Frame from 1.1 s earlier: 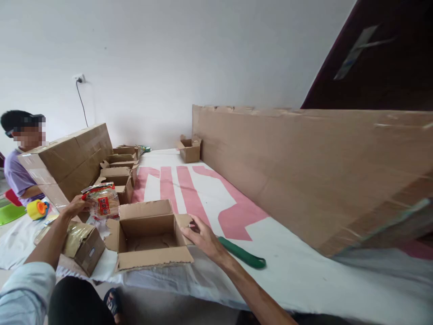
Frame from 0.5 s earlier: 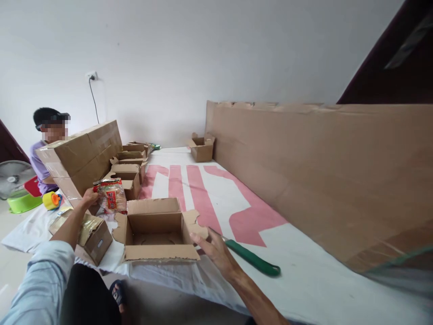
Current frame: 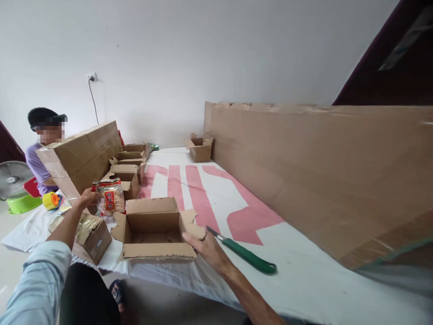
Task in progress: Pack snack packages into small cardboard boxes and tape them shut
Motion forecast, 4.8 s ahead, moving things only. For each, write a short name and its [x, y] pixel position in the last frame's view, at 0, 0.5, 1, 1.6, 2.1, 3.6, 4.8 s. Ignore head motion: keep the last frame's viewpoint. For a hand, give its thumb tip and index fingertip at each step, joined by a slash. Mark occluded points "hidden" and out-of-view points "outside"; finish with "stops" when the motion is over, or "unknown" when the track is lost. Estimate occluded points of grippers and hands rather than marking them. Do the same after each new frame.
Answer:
open small cardboard box: [155, 231] [155, 231] [161, 217] [157, 200] [150, 194] stops
taped small cardboard box: [91, 237] [91, 237] [91, 237] [91, 237] [91, 237] [86, 236] [155, 236]
right hand: [181, 233]/[186, 242] [186, 235]/[194, 242] [187, 220]/[193, 229] [180, 205]/[183, 214] [170, 196]/[176, 199] [183, 226]/[192, 235] [187, 223]/[178, 215]

